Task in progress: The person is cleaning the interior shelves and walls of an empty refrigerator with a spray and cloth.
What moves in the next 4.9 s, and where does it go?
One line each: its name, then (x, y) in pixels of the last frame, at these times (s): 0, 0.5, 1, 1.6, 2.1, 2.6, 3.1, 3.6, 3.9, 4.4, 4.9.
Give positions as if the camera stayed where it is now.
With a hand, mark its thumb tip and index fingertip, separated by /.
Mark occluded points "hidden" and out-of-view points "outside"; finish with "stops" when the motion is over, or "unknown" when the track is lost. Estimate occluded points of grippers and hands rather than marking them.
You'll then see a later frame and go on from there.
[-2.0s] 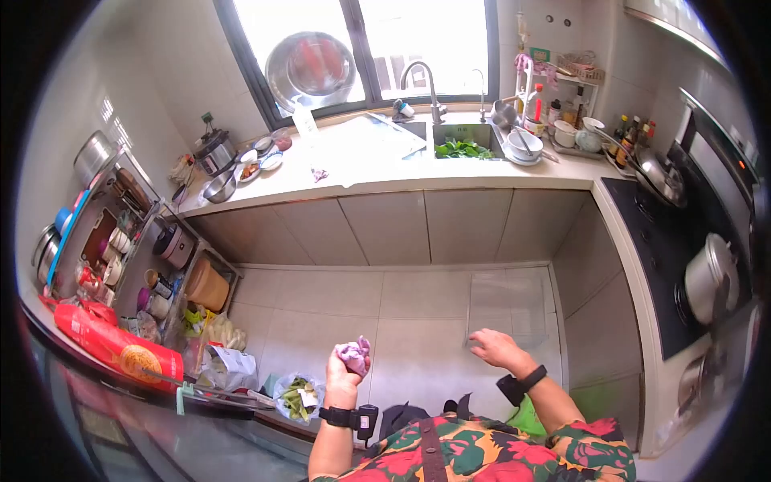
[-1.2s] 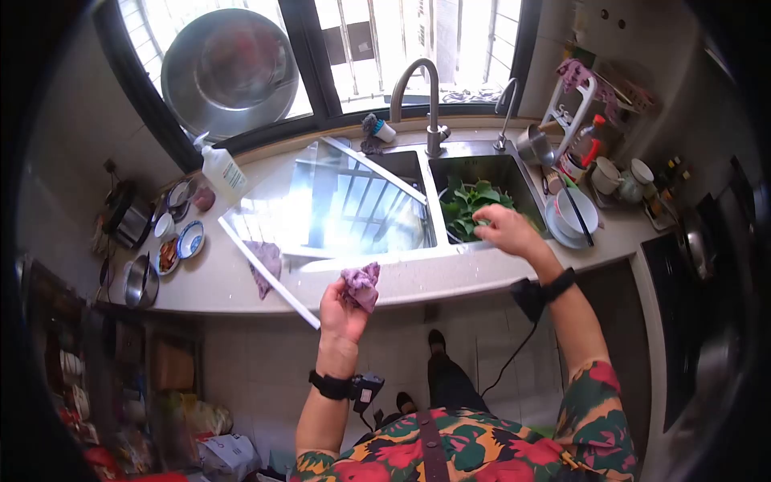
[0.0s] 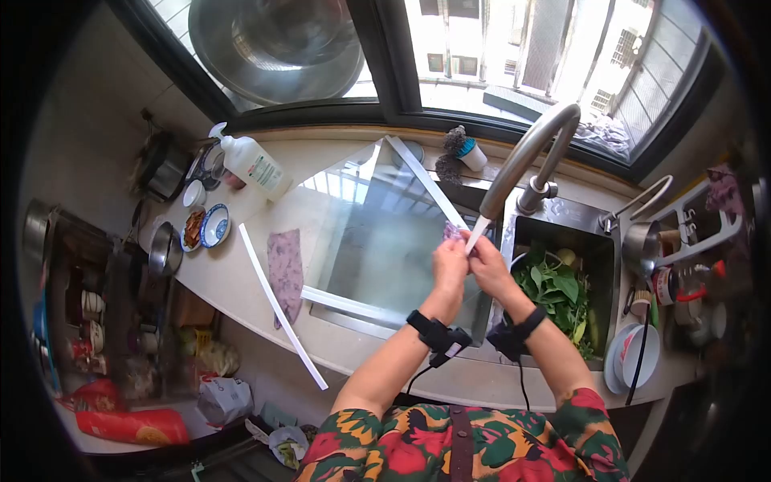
purple cleaning cloth: (458, 239) (446, 255) (456, 277) (478, 279) (465, 279) (465, 276) (459, 270) (466, 257) (468, 258) (440, 271) (451, 301)
metal faucet lever: (549, 189) (549, 189) (549, 189) (549, 189) (549, 189) (549, 189) (549, 189) (549, 189) (549, 189) (549, 172) (543, 190)
left hand: (452, 232)/(460, 232) (425, 198)/(436, 202) (447, 261)/(463, 262) (462, 249)/(482, 253) (481, 285)/(477, 279) (478, 283)/(468, 272) (459, 263)/(452, 257) (465, 259)/(465, 241) (464, 257)/(461, 243) (432, 257)/(434, 254) (445, 271)/(454, 271)
right hand: (463, 248)/(457, 231) (465, 255)/(463, 252) (453, 288)/(454, 270) (480, 248)/(474, 251) (458, 261)/(449, 249) (454, 257)/(452, 252) (463, 258)/(459, 268) (473, 249)/(466, 243) (525, 204)/(518, 203) (555, 162)/(547, 157) (442, 264)/(435, 251)

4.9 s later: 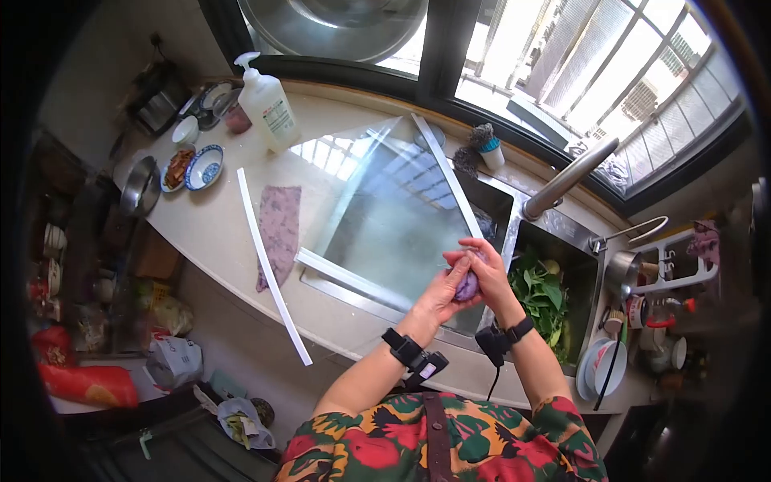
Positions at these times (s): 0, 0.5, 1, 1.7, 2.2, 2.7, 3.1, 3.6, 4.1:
purple cleaning cloth: (465, 286) hidden hidden (286, 380) outside (206, 470) (186, 455) outside outside
left hand: (465, 255)/(468, 257) (466, 279)/(463, 272) (460, 275)/(451, 276) (252, 376)/(255, 361) outside (196, 470)/(195, 463) (179, 459)/(175, 458) outside outside
right hand: (467, 247)/(460, 234) (434, 255)/(418, 245) (444, 248)/(438, 255) (298, 383)/(281, 369) outside (203, 467)/(207, 460) (180, 447)/(182, 446) outside outside

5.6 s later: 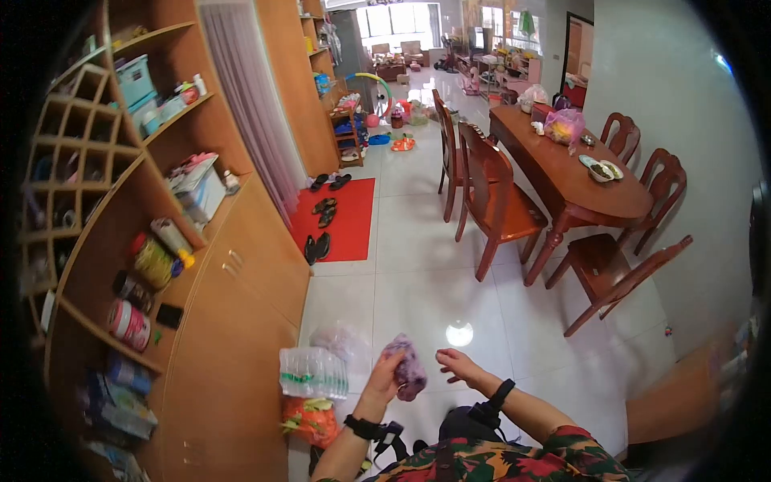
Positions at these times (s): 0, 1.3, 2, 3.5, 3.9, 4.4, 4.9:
purple cleaning cloth: (406, 368) (409, 145) (417, 114) (498, 92) (498, 76) (471, 65) (450, 61)
left hand: (400, 349)/(408, 339) (369, 123)/(370, 125) (360, 108)/(361, 109) (459, 74)/(459, 75) (464, 72)/(465, 73) (469, 64)/(468, 65) (448, 61)/(448, 62)
right hand: (437, 350)/(437, 351) (413, 139)/(409, 141) (419, 109)/(418, 111) (500, 90)/(498, 90) (499, 75)/(498, 75) (471, 63)/(469, 64) (451, 59)/(449, 60)

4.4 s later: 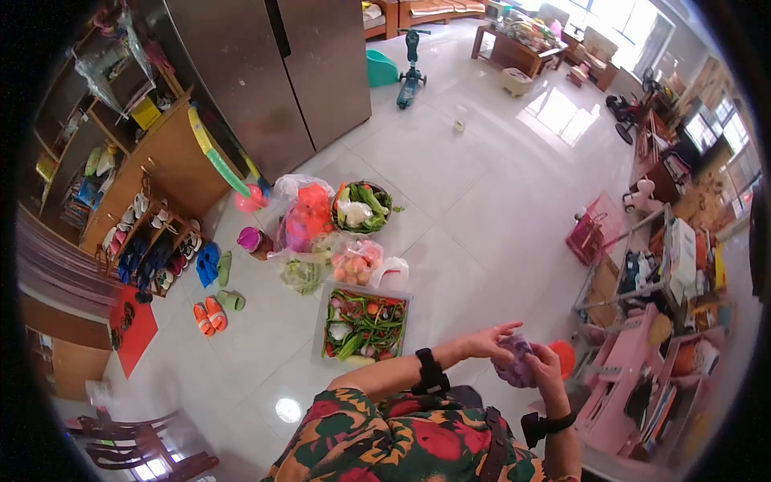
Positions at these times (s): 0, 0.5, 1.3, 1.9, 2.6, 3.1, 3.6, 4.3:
purple cleaning cloth: (516, 360) (514, 200) (356, 76) (281, 2) (285, 59) (285, 36) (330, 39) (339, 66)
stainless steel refrigerator door: (328, 66) (328, 66) (328, 66) (328, 66) (328, 66) outside outside (386, 3)
left hand: (513, 349)/(521, 327) (507, 191)/(509, 193) (345, 71)/(345, 71) outside (291, 56)/(289, 60) (290, 32)/(286, 33) (336, 36)/(329, 38) (322, 66)/(318, 67)
right hand: (529, 352)/(525, 341) (531, 191)/(524, 183) (454, 80)/(452, 82) (406, 45)/(404, 46) (387, 49)/(387, 51) (379, 50)/(379, 52) (369, 40)/(364, 41) (430, 44)/(426, 36)

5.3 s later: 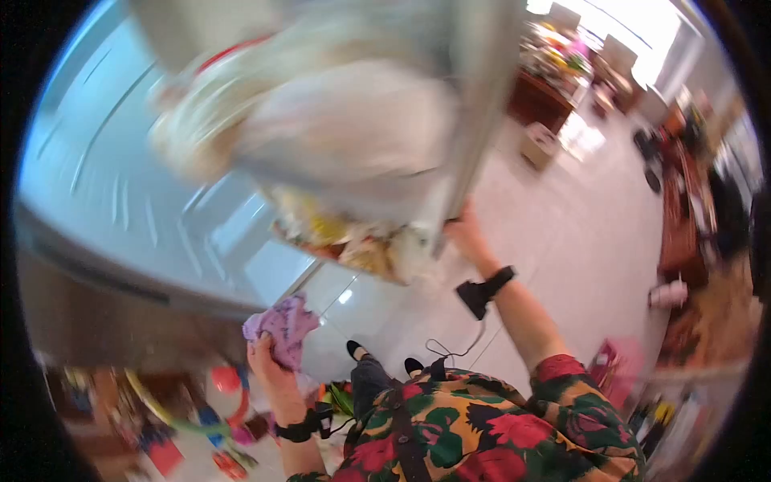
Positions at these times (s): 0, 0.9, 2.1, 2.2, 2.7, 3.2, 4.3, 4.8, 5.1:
purple cleaning cloth: (283, 328) (428, 224) (394, 407) (392, 406) (284, 385) (223, 360) (203, 378) (213, 374) (224, 381)
stainless steel refrigerator door: (404, 133) (167, 165) stops
white spray bottle: (462, 254) (462, 254) (401, 360) (375, 391) (252, 358) (164, 248) (200, 222) (235, 207) (249, 241)
left hand: (270, 329)/(266, 315) (413, 206)/(401, 201) (376, 392)/(376, 386) (361, 399)/(368, 387) (252, 377)/(269, 355) (200, 362)/(207, 354) (188, 373)/(195, 369) (199, 371)/(206, 365) (210, 378)/(217, 372)
right hand: (429, 221)/(432, 196) (472, 245)/(474, 237) (410, 367)/(404, 349) (386, 408)/(376, 387) (225, 372)/(205, 337) (135, 229)/(134, 217) (180, 213)/(185, 209) (215, 194)/(221, 191) (223, 234)/(231, 227)

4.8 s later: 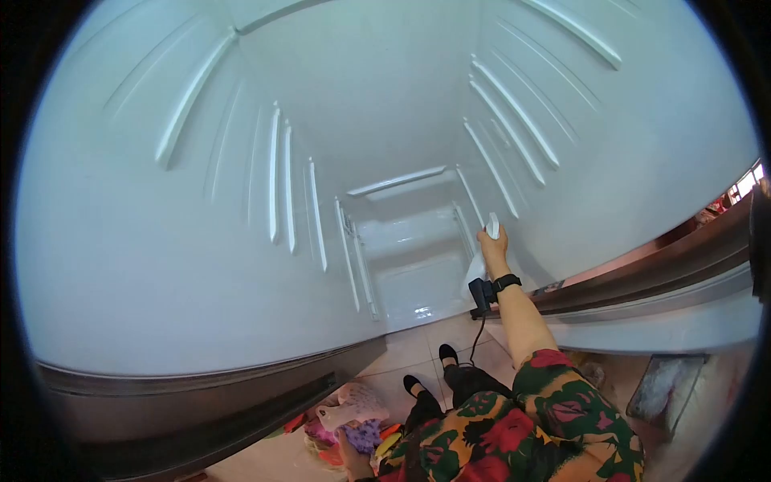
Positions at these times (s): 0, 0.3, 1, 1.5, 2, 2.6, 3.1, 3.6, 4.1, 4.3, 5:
purple cleaning cloth: (361, 435) (364, 437) (362, 437) (355, 436) hidden hidden hidden hidden (354, 460) (350, 466) (365, 445)
white spray bottle: (483, 253) (467, 293) (392, 321) (373, 295) (324, 258) (311, 164) outside hidden (374, 111) (445, 44) (452, 265)
left hand: (339, 423)/(349, 415) (342, 423)/(353, 419) (340, 427)/(353, 422) (335, 427)/(345, 420) (282, 405)/(286, 393) (193, 404)/(183, 386) (186, 420)/(173, 404) (187, 430)/(171, 415) (194, 444)/(176, 429) (253, 450)/(235, 432) (347, 429)/(356, 423)
right hand: (481, 230)/(486, 228) (451, 275)/(458, 267) (379, 315)/(380, 305) (360, 281)/(367, 271) (307, 262)/(310, 247) (271, 114)/(284, 91) unknown

